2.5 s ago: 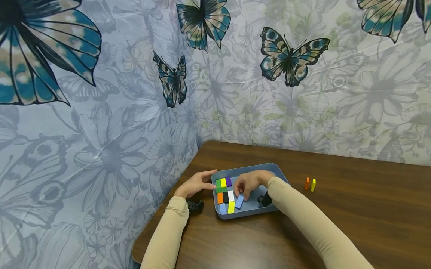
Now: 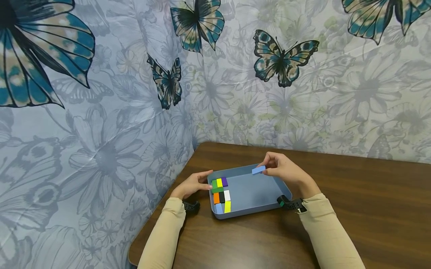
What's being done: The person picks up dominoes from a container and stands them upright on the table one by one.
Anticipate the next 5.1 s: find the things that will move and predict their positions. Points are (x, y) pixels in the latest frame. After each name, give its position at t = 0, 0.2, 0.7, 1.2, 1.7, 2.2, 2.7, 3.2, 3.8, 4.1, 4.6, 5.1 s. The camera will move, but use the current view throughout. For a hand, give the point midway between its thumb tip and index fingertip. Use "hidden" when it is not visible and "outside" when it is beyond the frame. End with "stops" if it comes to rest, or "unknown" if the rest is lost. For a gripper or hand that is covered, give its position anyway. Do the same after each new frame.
light blue domino: (259, 170) (261, 169) (273, 165) (286, 161) (299, 162) (311, 165) (318, 169) (316, 176) (313, 182) stops
right hand: (264, 171) (265, 169) (276, 162) (287, 158) (300, 158) (312, 161) (318, 168) (316, 175) (314, 182) (314, 184) stops

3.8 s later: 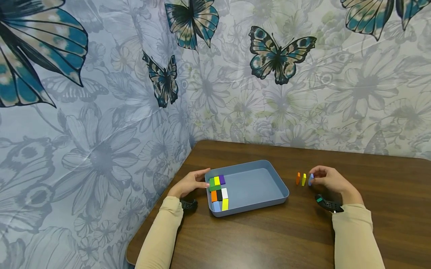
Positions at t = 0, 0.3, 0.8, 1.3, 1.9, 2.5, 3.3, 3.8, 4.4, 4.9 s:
right hand: (312, 179) (312, 181) (311, 182) (311, 183) (313, 182) (310, 159) (250, 177) (233, 184) (228, 195) (228, 199)

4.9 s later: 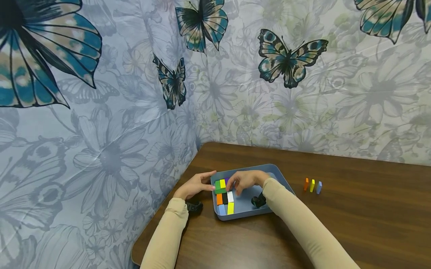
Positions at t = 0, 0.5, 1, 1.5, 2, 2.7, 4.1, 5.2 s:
white domino: (230, 197) (230, 197) (232, 198) (233, 199) (233, 199) (234, 197) (242, 186) (267, 175)
purple domino: (227, 181) (227, 181) (227, 181) (235, 190) (235, 191) hidden (232, 190) (232, 190)
right hand: (231, 196) (231, 196) (234, 196) (235, 197) (235, 199) (237, 197) (240, 184) (262, 173)

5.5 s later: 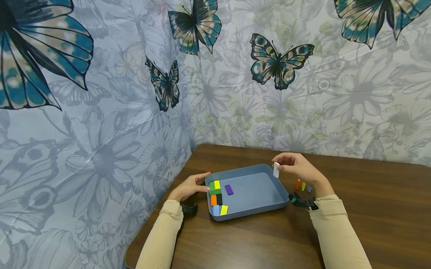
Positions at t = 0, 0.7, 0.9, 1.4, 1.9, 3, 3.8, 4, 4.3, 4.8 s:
white domino: (276, 170) (311, 166) (318, 168) (318, 179) (318, 184) stops
right hand: (275, 166) (312, 163) (319, 165) (318, 177) (318, 183) (316, 185) (308, 168) (298, 166) (278, 169) (247, 173)

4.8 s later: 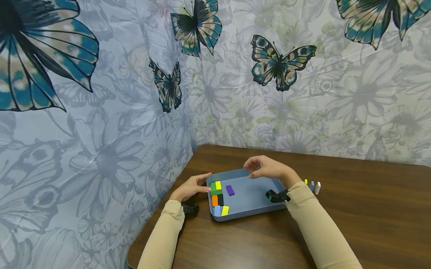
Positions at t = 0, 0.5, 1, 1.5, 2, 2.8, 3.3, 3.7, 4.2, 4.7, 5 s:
right hand: (246, 174) (232, 183) (227, 186) (229, 190) (228, 192) (229, 192) (228, 193) (230, 191) (231, 190) (233, 187) (234, 186)

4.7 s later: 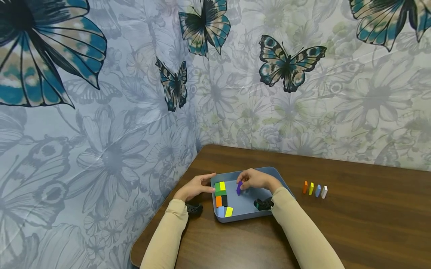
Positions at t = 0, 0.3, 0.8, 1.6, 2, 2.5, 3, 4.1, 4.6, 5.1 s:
purple domino: (240, 188) (241, 186) (243, 183) (255, 177) (266, 174) (291, 170) (315, 171) (330, 191) stops
right hand: (239, 188) (241, 186) (241, 181) (253, 174) (264, 171) (291, 167) (314, 168) (328, 190) (328, 194) (327, 195)

